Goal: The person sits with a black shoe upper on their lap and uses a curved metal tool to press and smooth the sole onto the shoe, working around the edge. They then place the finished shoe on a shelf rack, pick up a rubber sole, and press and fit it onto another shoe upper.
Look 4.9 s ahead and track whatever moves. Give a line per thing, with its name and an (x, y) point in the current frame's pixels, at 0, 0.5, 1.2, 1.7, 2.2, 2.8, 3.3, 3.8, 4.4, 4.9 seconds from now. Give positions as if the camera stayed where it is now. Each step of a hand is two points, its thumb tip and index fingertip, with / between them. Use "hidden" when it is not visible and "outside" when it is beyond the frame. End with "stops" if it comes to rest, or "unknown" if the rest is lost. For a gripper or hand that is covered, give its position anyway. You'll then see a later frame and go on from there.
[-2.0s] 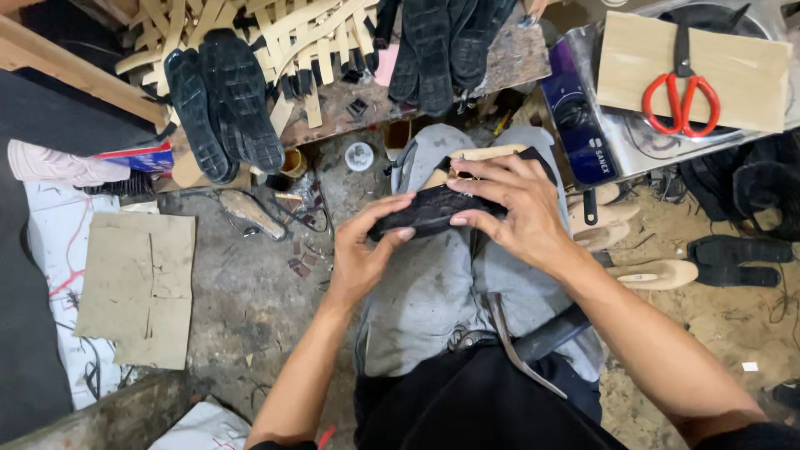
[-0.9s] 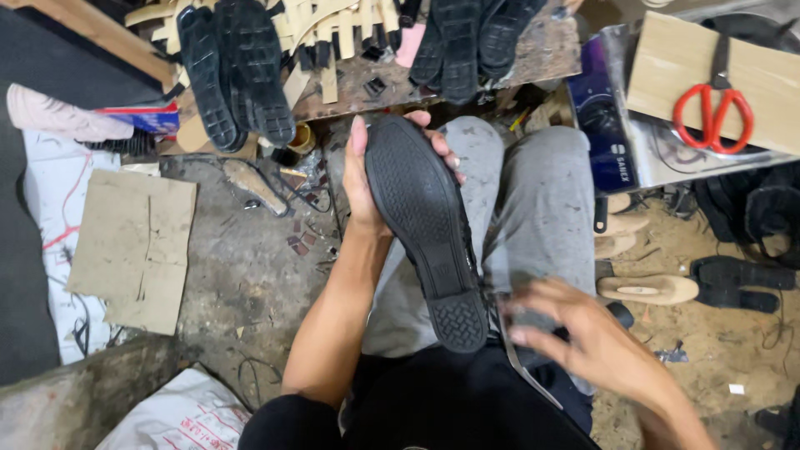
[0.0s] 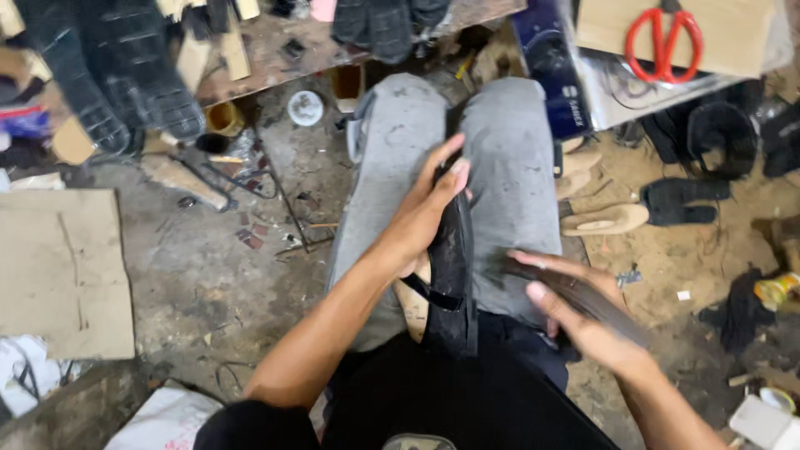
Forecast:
black lace shoe on a wooden last: (448, 250) (440, 258) (440, 243) (445, 239) (448, 234) (452, 253) (472, 208) (519, 188) (514, 206) (504, 228)
curved metal cobbler's hammer with black handle: (569, 302) (534, 268) (517, 218) (544, 224) (539, 194) (533, 143) (601, 195) (647, 304) (655, 327) (656, 344)
left hand: (457, 166)/(464, 140) (438, 142)/(482, 172) (436, 141)/(475, 180) (443, 139)/(481, 179) (450, 140)/(485, 180) (459, 152)/(490, 185) (493, 92)/(523, 142) (605, 94)/(614, 146) (605, 130)/(597, 185) (597, 187)/(590, 228)
right hand: (528, 291)/(520, 252) (515, 252)/(496, 232) (501, 213)/(480, 205) (517, 218)/(510, 212) (513, 193)/(510, 183) (484, 171)/(471, 152) (608, 194)/(581, 159) (632, 287)/(637, 243) (627, 307)/(625, 264) (612, 317)/(602, 271)

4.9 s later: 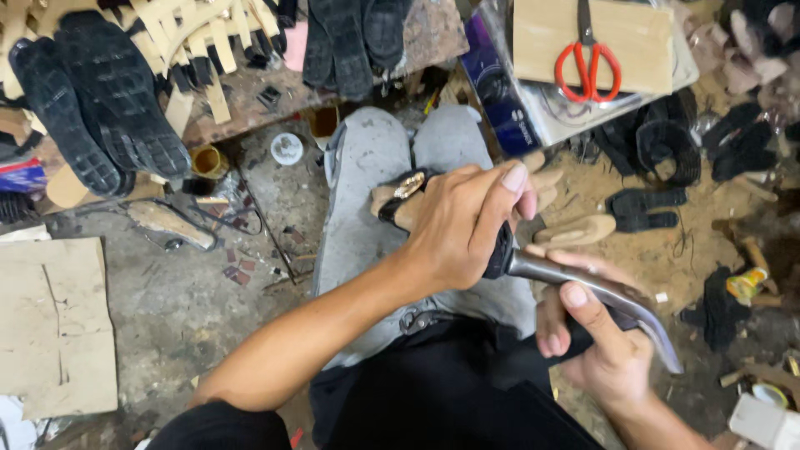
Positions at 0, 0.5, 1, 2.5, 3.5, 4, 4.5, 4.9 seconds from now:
black lace shoe on a wooden last: (448, 222) (443, 226) (438, 231) (437, 247) (436, 247) (437, 249) (434, 259) (433, 257)
curved metal cobbler's hammer with black handle: (585, 306) (583, 310) (572, 312) (561, 386) (575, 349) (570, 325) (563, 306) (560, 306)
left hand: (514, 176)/(520, 215) (519, 199)/(521, 233) (522, 223)/(524, 242) (453, 244)/(427, 239) (467, 275)/(416, 258) (471, 284)/(422, 266) (465, 278)/(440, 262) (459, 288)/(435, 267)
right hand: (550, 290)/(538, 252) (552, 299)/(541, 262) (566, 302)/(546, 269) (530, 369)/(539, 341) (543, 341)/(531, 321) (541, 324)/(532, 305) (526, 310)/(519, 291) (518, 310)/(516, 292)

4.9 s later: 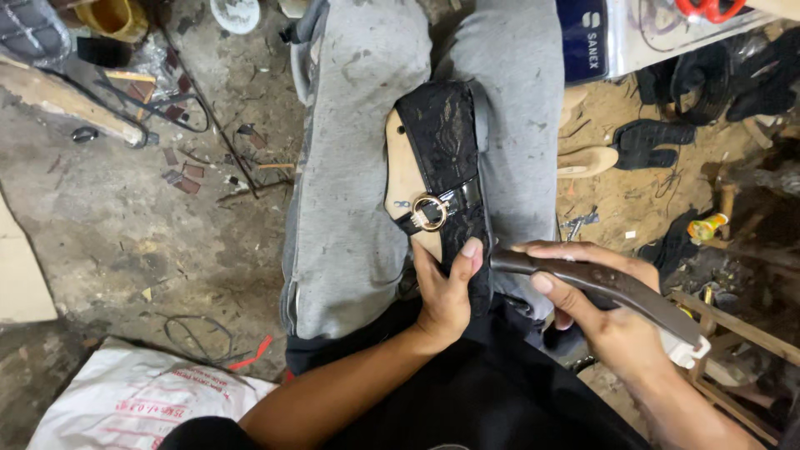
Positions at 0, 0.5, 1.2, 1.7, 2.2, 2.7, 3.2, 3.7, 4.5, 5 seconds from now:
black lace shoe on a wooden last: (440, 200) (445, 204) (447, 210) (449, 211) (461, 245) (452, 243) (451, 220) (453, 241) (454, 252) (453, 251)
curved metal cobbler's hammer with black handle: (590, 288) (578, 274) (584, 223) (598, 188) (574, 241) (569, 237) (585, 228) (571, 256) (606, 266) (611, 242)
left hand: (471, 245)/(440, 209) (475, 250)/(443, 218) (476, 263)/(446, 231) (475, 263)/(447, 230) (425, 235)/(407, 162) (477, 145)/(502, 136) (489, 142)/(503, 144) (483, 141)/(496, 147) (488, 154)/(502, 168) (491, 164)/(506, 172)
right hand: (540, 285)/(538, 258) (539, 263)/(533, 237) (531, 213)/(526, 192) (524, 187)/(520, 161) (561, 236)/(535, 214) (552, 225)/(530, 203) (546, 223)/(537, 203) (542, 250)/(530, 224) (568, 264)/(553, 235) (560, 246)/(550, 216)

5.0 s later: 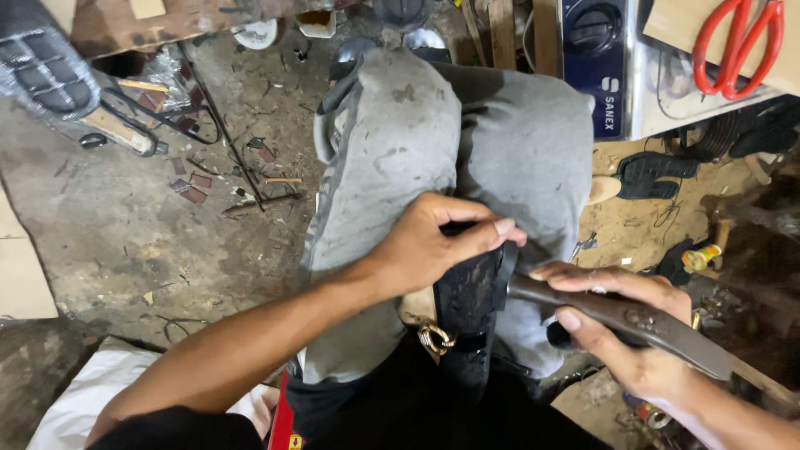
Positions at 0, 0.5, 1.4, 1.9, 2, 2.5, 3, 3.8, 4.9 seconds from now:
black lace shoe on a wooden last: (462, 312) (461, 314) (461, 315) (457, 310) (458, 311) (466, 299) (447, 289) (553, 352) (503, 319)
curved metal cobbler's hammer with black handle: (615, 320) (617, 314) (610, 316) (637, 308) (638, 304) (654, 298) (617, 251) (622, 376) (633, 371)
left hand: (505, 233)/(518, 238) (501, 227)/(516, 235) (502, 238)/(515, 246) (508, 228)/(526, 232) (507, 233)/(521, 236) (509, 242)/(528, 243) (504, 189)/(519, 200) (562, 339)/(586, 340) (494, 384)/(518, 380)
right hand: (565, 315)/(558, 284) (560, 309)/(551, 280) (547, 297)/(557, 272) (578, 304)/(579, 275) (577, 303)/(575, 275) (576, 294)/(572, 260) (557, 248)/(547, 220) (611, 356)/(612, 315) (582, 373)/(563, 335)

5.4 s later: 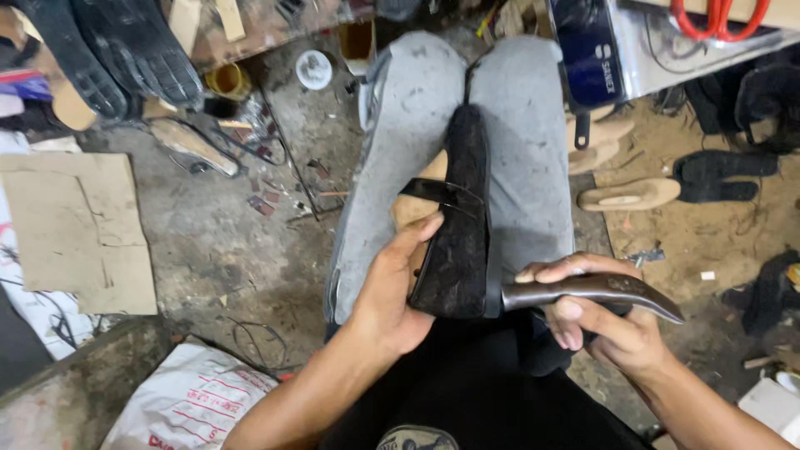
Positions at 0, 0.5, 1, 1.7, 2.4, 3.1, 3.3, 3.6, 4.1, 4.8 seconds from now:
black lace shoe on a wooden last: (452, 219) (467, 186) (470, 187) (475, 193) (477, 188) (487, 190) (488, 195) (490, 193) (487, 195) (457, 179)
curved metal cobbler's hammer with black handle: (585, 302) (587, 298) (590, 271) (603, 234) (606, 198) (592, 163) (602, 131) (606, 99) (591, 24) (602, 106)
left hand: (430, 217)/(442, 197) (469, 227)/(463, 213) (475, 237)/(467, 223) (482, 244)/(475, 229) (481, 239)/(473, 221) (488, 240)/(486, 227) (491, 245)/(487, 230) (493, 246)/(490, 231) (492, 246)/(488, 228) (466, 227)/(459, 206)
right hand: (570, 304)/(548, 275) (563, 282)/(546, 267) (543, 258)/(538, 243) (541, 232)/(535, 214) (539, 192)/(539, 173) (536, 145)/(541, 127) (529, 127)/(533, 103) (530, 105)/(532, 80) (500, 64)/(501, 48) (519, 108)/(519, 78)

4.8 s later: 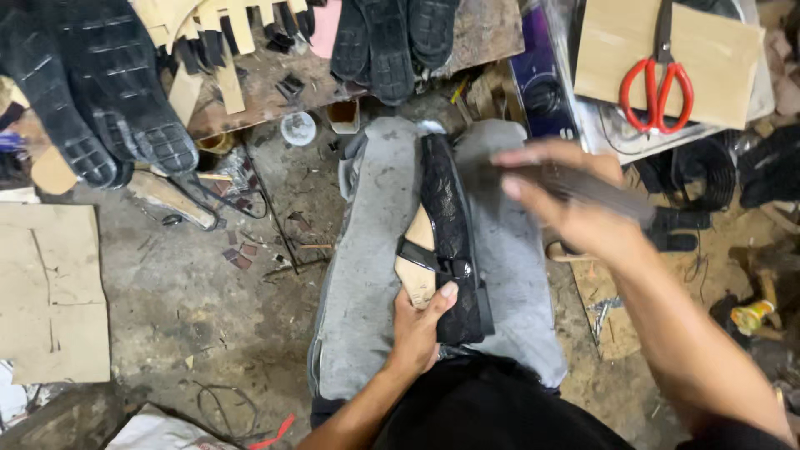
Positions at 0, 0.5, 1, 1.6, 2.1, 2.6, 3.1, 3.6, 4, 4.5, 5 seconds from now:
black lace shoe on a wooden last: (444, 244) (433, 224) (446, 222) (471, 269) (463, 258) (455, 221) (449, 194) (447, 194) (468, 260) (472, 317) (454, 259)
curved metal cobbler's hammer with black handle: (578, 194) (524, 357) (524, 357) (524, 357) (524, 357) (524, 357) (524, 357) (524, 357) (524, 357) (524, 357) (525, 369)
left hand: (454, 292)/(445, 268) (397, 285)/(393, 244) (395, 278)/(401, 228) (406, 286)/(423, 244) (415, 288)/(430, 241) (426, 259)/(427, 218) (435, 234)/(428, 204) (441, 230)/(431, 206) (427, 286)/(434, 259) (472, 303)/(508, 260) (456, 205)/(486, 198)
right hand: (506, 192)/(504, 166) outside unknown

